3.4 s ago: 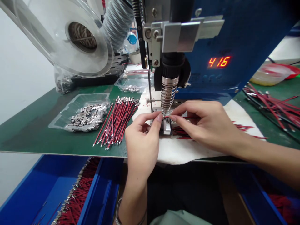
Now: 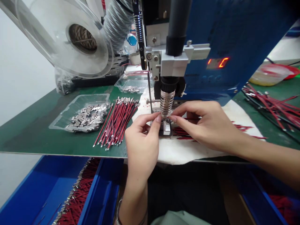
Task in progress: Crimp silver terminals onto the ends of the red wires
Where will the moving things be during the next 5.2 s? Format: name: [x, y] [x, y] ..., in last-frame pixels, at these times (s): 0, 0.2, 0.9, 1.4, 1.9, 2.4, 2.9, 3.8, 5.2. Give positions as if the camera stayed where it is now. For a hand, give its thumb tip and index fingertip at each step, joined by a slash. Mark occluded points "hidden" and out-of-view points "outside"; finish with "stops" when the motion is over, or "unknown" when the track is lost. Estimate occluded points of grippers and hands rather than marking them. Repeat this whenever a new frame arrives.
left hand: [161, 115]/[162, 115] [161, 115]/[162, 115] [161, 115]/[162, 116] [162, 115]/[161, 118] [162, 116]/[161, 117] [161, 116]/[160, 117] [161, 117]/[161, 119] [163, 119]/[162, 120] [161, 119]/[160, 121]

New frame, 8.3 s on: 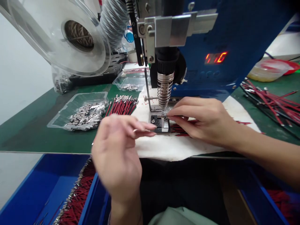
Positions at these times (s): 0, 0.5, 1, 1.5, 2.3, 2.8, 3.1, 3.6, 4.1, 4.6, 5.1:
left hand: [119, 113]/[137, 140] [157, 115]/[151, 125] [154, 118]/[150, 126] stops

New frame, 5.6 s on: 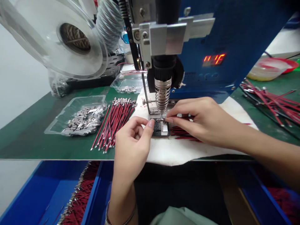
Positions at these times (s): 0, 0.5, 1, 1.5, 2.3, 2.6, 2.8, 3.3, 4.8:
red wire: [185, 118] [191, 124] [194, 126] [188, 120] [185, 115] [185, 115] [185, 115] [185, 115] [191, 126]
silver terminal: [159, 120] [162, 126] [162, 126] [161, 121] [160, 116] [160, 116] [160, 115] [159, 115] [161, 126]
right hand: [169, 117]/[165, 125] [174, 123]/[170, 131] [176, 124]/[172, 132] [175, 118]/[170, 128] [173, 114]/[166, 120] [173, 113]/[164, 120] [173, 113]/[165, 119] [172, 114]/[166, 119] [177, 122]/[170, 131]

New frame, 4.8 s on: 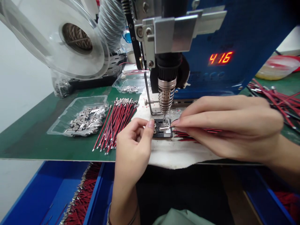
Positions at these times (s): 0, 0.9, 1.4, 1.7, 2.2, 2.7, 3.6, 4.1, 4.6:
red wire: [197, 128] [198, 127] [199, 126] [200, 133] [201, 153] [143, 153] [125, 121] hidden hidden
silver terminal: [164, 128] [165, 130] [166, 123] [165, 132] [166, 119] [145, 105] hidden hidden hidden
left hand: [156, 123]/[153, 133] [156, 122]/[154, 135] [157, 130]/[163, 138] [186, 143]/[190, 157] [190, 142]/[198, 151] [144, 135]/[143, 157] [129, 111]/[123, 122] [89, 107]/[84, 111] [95, 120]/[90, 121]
right hand: [181, 124]/[174, 134] [180, 125]/[174, 137] [182, 123]/[181, 134] [185, 130]/[187, 141] [187, 132]/[184, 137] [179, 154]/[189, 156] [178, 153]/[188, 156] [183, 134]/[187, 139] [185, 132]/[187, 135]

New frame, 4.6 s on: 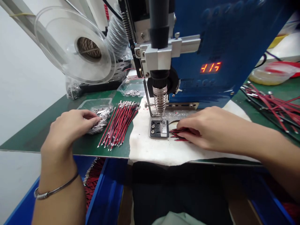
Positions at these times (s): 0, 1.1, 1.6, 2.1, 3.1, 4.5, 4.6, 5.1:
silver terminal: hidden [135, 114] [153, 118] [155, 119] [146, 114] [157, 119] [157, 119] [159, 119]
red wire: hidden hidden hidden [198, 125] [184, 121] [184, 124] stops
left hand: [101, 120]/[97, 121] [137, 115]/[132, 114] [153, 114]/[151, 117] [155, 116]/[153, 121] [147, 102]/[141, 114] [153, 113]/[152, 122] [153, 113]/[152, 122] [158, 114]/[154, 123]
right hand: [181, 133]/[184, 136] [183, 133]/[180, 137] [182, 131]/[183, 137] [182, 120]/[181, 125] [170, 121]/[169, 125] [175, 122]/[164, 128] [174, 122]/[163, 128] [175, 122]/[162, 130]

